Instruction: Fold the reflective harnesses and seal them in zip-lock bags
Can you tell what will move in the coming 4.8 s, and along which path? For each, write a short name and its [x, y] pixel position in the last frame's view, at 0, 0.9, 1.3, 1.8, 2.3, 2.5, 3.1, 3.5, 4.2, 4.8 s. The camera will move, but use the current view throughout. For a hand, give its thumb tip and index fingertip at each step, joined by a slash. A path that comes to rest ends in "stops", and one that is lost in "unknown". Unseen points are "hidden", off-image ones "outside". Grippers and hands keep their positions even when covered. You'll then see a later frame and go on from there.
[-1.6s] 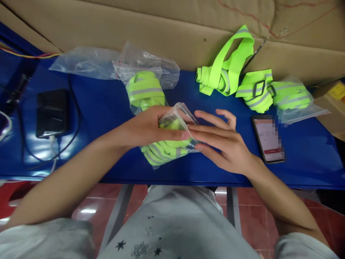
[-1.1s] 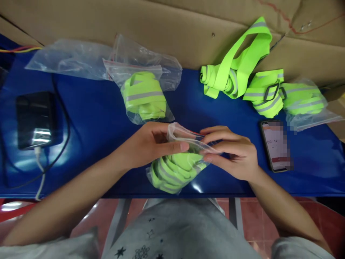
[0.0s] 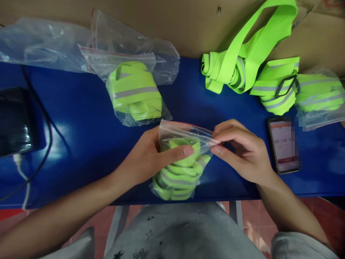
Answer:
zip-lock bag with folded neon harness: [181, 164] [182, 161] [183, 163] [185, 165] [186, 172] [187, 175] [187, 182] [187, 187] [187, 191] [173, 148]
left hand: [197, 149]/[194, 129] [183, 124]/[192, 128] [181, 129]/[195, 131] [193, 135]/[201, 133] [205, 158]/[206, 138] [207, 162]/[206, 135] [211, 169]/[205, 128] [212, 175]/[207, 131] [214, 186]/[212, 132] [181, 178]/[174, 117]
right hand: [211, 151]/[209, 145] [214, 146]/[223, 148] [213, 146]/[219, 150] [210, 145]/[212, 149] [207, 149]/[211, 153] [206, 151]/[209, 153] [199, 153]/[205, 157] [196, 155]/[205, 161] [200, 154]/[198, 156] [215, 140]/[212, 140]

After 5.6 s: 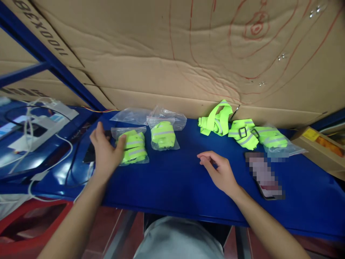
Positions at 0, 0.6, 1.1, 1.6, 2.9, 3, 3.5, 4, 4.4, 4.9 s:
empty clear zip-lock bag: [169, 117] [162, 101] [180, 142] [176, 130] [180, 131] stops
neon reflective harness with black buckle: [216, 120] [216, 120] [214, 120] [211, 142] [197, 156] [189, 158] [191, 162] [186, 163] [183, 165] [196, 178]
left hand: [127, 135]/[101, 123] [149, 102]/[144, 100] [172, 163]/[176, 159] [183, 149]/[185, 143] [204, 174]/[200, 159] [202, 174]/[199, 154] [192, 183]/[191, 161] [174, 199]/[178, 172] [170, 201]/[172, 174] [203, 160]/[212, 135]
right hand: [202, 158]/[197, 158] [200, 158]/[197, 158] [214, 109]/[236, 104] [212, 165]/[209, 161] [219, 147]/[213, 137] [200, 160]/[194, 149] [209, 150]/[204, 138] [220, 138]/[221, 129] [210, 145]/[216, 134] [234, 116]/[227, 140]

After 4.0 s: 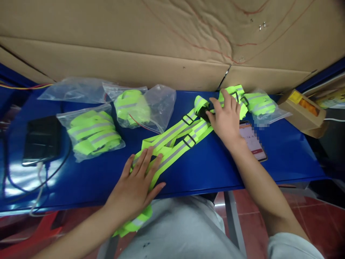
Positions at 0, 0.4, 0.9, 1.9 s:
neon reflective harness with black buckle: [172, 144] [169, 146] [183, 169] [172, 162]
left hand: [163, 183]/[163, 156] [158, 185]/[157, 158] [189, 142]/[202, 98] [185, 123]/[177, 118]
right hand: [208, 111]/[208, 100] [197, 121]/[203, 107] [237, 62]/[221, 108] [189, 126]/[188, 106]

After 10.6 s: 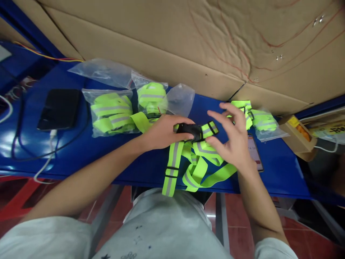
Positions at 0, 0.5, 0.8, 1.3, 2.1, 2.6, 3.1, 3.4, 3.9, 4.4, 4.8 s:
neon reflective harness with black buckle: [194, 151] [198, 154] [201, 155] [198, 152] [192, 145] [197, 148] [198, 145] [197, 144] [196, 147] [197, 152] [193, 151]
left hand: [193, 136]/[195, 126] [200, 147]/[197, 113] [196, 136]/[195, 117] [192, 123]/[193, 112] [184, 110]/[189, 113] [191, 122]/[203, 124] [190, 119]/[203, 129] [191, 117]/[203, 127] [187, 119]/[200, 127] [205, 147]/[205, 142] [202, 143]/[202, 140]
right hand: [200, 140]/[202, 116] [220, 117]/[202, 126] [205, 123]/[196, 120] [203, 134]/[202, 137] [195, 136]/[194, 133] [206, 127]/[215, 116] [207, 124]/[206, 119] [208, 127]/[212, 125] [200, 135]/[204, 127] [201, 133]/[203, 127] [199, 154]/[201, 123]

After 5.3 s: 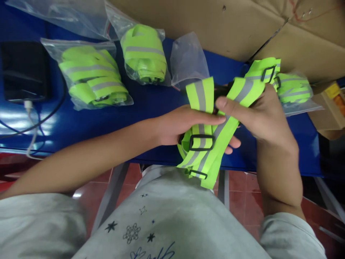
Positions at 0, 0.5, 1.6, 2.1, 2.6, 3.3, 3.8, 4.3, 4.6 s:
neon reflective harness with black buckle: [211, 131] [212, 137] [231, 112] [224, 110] [228, 109] [246, 117] [246, 121] [243, 115] [244, 115]
left hand: [234, 122]/[239, 134] [228, 137]/[231, 147] [210, 118]/[208, 125] [192, 84]/[196, 95] [189, 120]/[184, 109] [175, 180]/[186, 167] [166, 187]/[176, 171] unknown
right hand: [219, 103]/[222, 106] [214, 126]/[213, 116] [244, 80]/[249, 95] [246, 77]/[247, 88] [256, 72]/[252, 68] unknown

